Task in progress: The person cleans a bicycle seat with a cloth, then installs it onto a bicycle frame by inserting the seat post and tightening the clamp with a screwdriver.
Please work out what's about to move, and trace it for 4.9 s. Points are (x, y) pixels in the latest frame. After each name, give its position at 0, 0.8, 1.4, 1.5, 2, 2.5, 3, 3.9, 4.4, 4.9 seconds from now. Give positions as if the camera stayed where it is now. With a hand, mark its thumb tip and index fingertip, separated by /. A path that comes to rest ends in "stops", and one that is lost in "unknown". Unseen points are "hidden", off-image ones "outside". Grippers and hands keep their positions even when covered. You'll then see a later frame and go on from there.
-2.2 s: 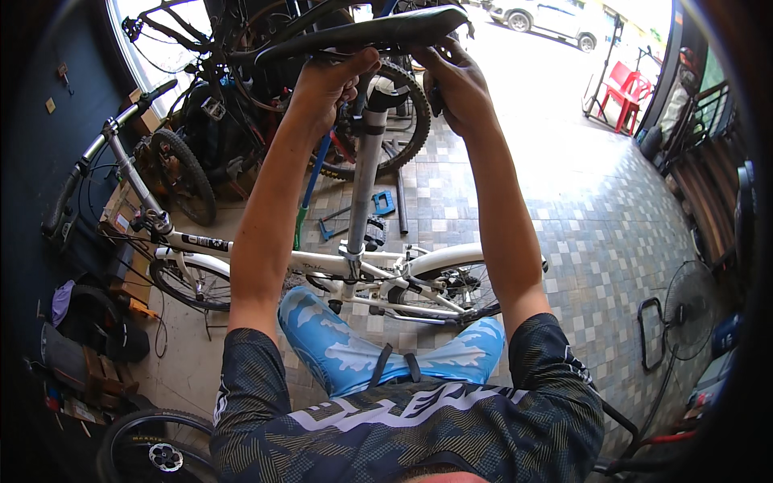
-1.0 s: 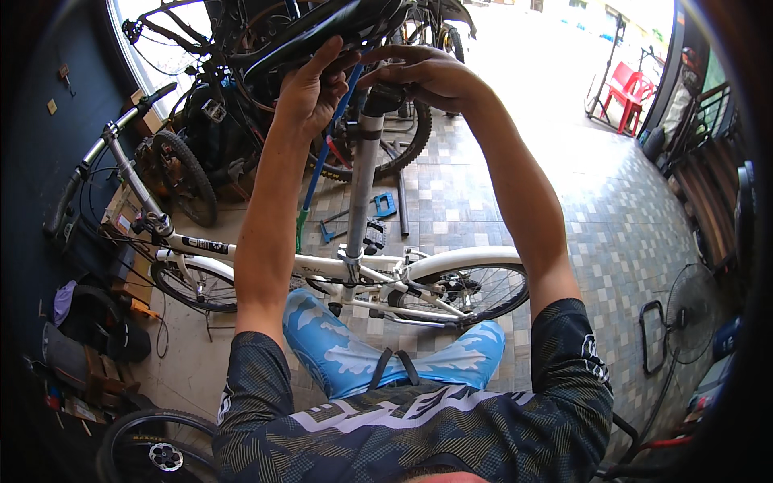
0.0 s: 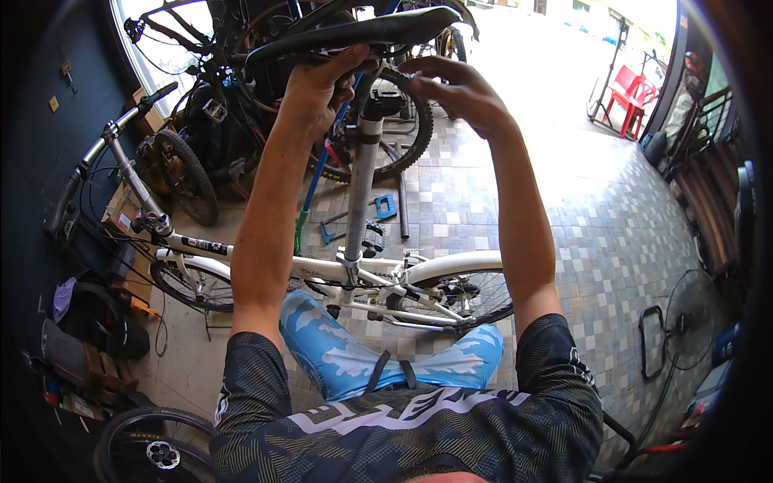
black bicycle saddle: (360, 33) (377, 67) (381, 76) stops
left hand: (360, 50)/(359, 51) (386, 92)/(370, 83) (384, 102)/(373, 86) (383, 103)/(372, 87) (382, 99)/(370, 91) (362, 95)/(355, 94) (279, 169)/(370, 149) (349, 146)/(324, 122) (363, 122)/(363, 86) (373, 116)/(367, 89)
right hand: (411, 78)/(409, 68) (440, 86)/(437, 83) (440, 99)/(442, 94) (439, 100)/(441, 95) (420, 110)/(421, 108) (424, 116)/(421, 103) (393, 213)/(392, 181) (448, 129)/(450, 112) (428, 97)/(427, 93) (425, 96)/(422, 100)

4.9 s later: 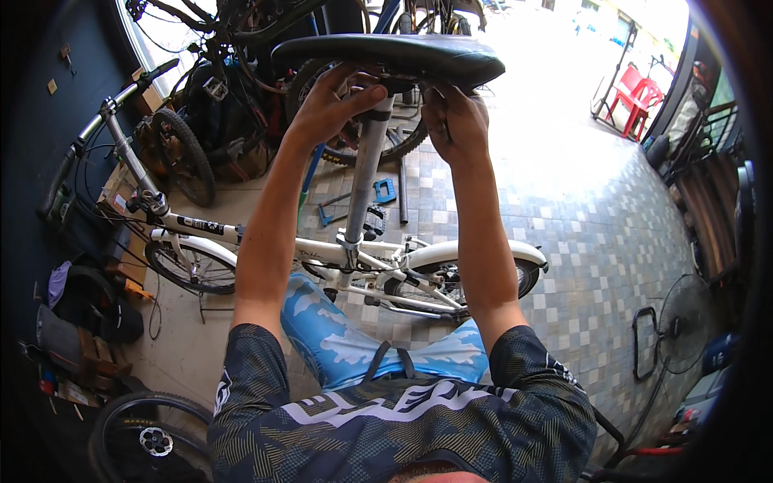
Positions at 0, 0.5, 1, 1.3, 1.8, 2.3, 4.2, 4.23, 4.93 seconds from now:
silver saddle clamp bolt: hidden hidden hidden hidden hidden hidden (426, 117) (421, 114) (401, 99)
left hand: (382, 93)/(376, 67) (386, 96)/(376, 73) (386, 91)/(378, 72) (380, 71)/(377, 72) (379, 72)/(375, 72) (381, 76)/(376, 70) (379, 83)/(370, 76) (378, 81)/(371, 73) (376, 73)/(372, 60)
right hand: (436, 77)/(433, 80) (434, 74)/(430, 82) (427, 73)/(428, 78) (425, 73)/(428, 79) (426, 70)/(428, 74) (432, 78)/(426, 79) (419, 127)/(409, 116) (415, 124)/(405, 114) (398, 111)/(399, 103)

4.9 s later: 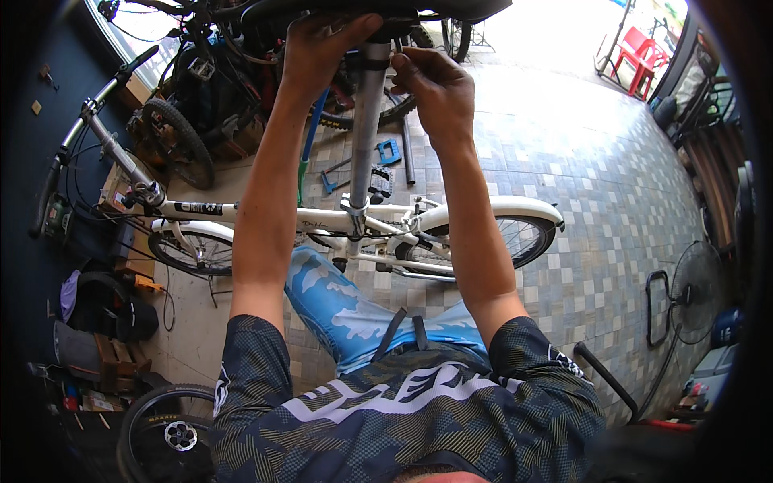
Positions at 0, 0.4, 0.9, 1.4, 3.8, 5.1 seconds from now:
right hand: (395, 61)/(396, 53) (395, 45)/(395, 37) (393, 51)/(410, 23) (400, 48)/(417, 24) (438, 338)/(436, 332) (426, 348)/(426, 348)

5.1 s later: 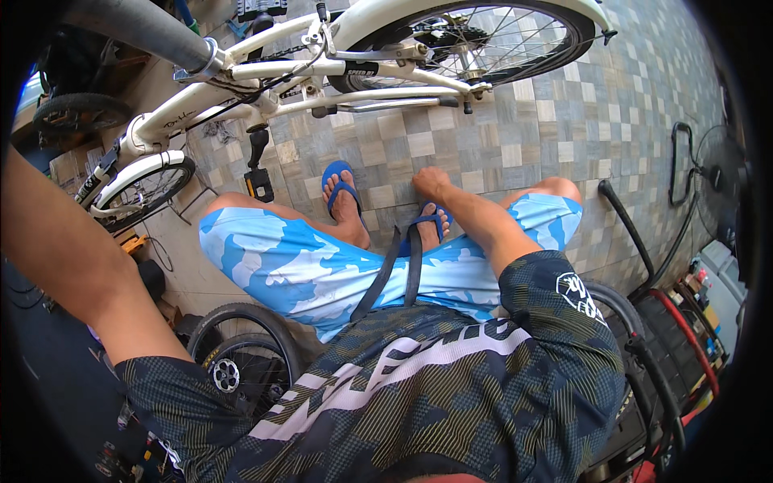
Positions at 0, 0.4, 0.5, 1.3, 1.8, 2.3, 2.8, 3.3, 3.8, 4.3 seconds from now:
silver saddle clamp bolt: hidden hidden hidden (319, 164) (69, 143) hidden hidden hidden hidden hidden
right hand: (422, 186)/(423, 185) (418, 167)/(417, 165) (416, 168)/(415, 166) (330, 186)/(335, 166) (130, 153)/(70, 99) unknown

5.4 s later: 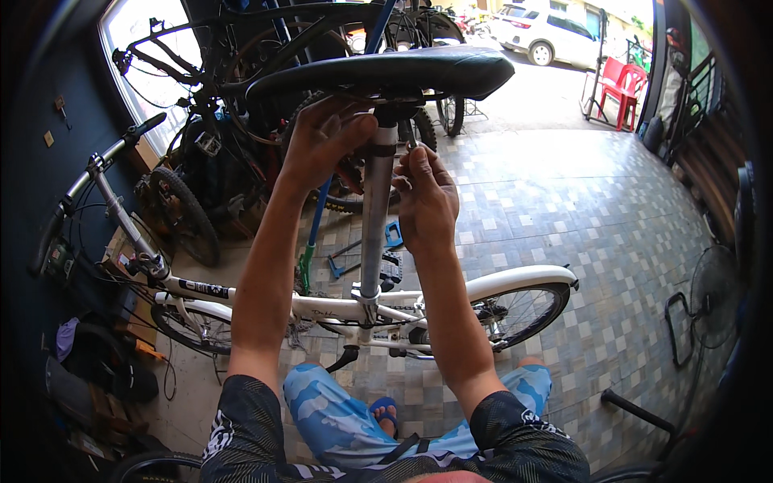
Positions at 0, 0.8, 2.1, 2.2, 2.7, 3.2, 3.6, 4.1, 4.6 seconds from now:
silver saddle clamp bolt: (411, 135) (403, 134) (401, 120) (401, 121) (401, 121) hidden hidden hidden hidden
left hand: (373, 121)/(371, 95) (366, 91)/(366, 87) stops
right hand: (421, 153)/(409, 148) (408, 151)/(397, 145) (404, 130)/(408, 121) (403, 131)/(409, 121) (402, 129)/(425, 102) (402, 124)/(415, 90) (401, 124)/(421, 91) (404, 126)/(411, 110) (408, 125)/(413, 114)

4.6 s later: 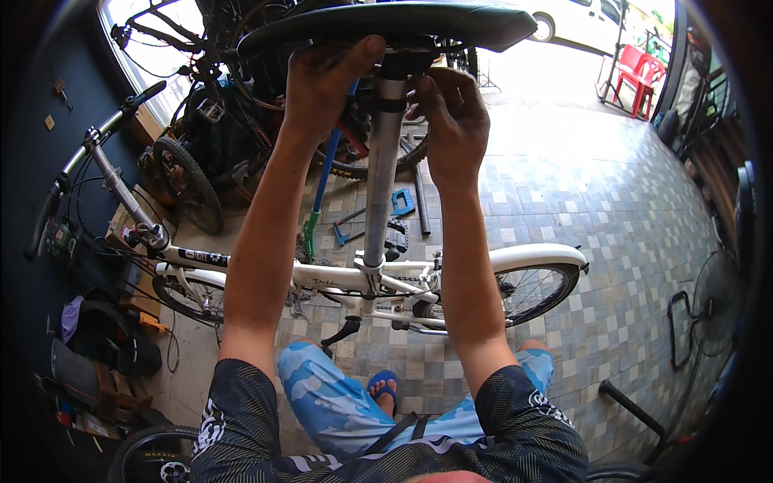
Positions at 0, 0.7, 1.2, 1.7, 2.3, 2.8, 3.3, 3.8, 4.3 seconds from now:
black bicycle saddle: (390, 24) (390, 23) (389, 23) (389, 23) (388, 22) (387, 21) (391, 21) (406, 36) (403, 28)

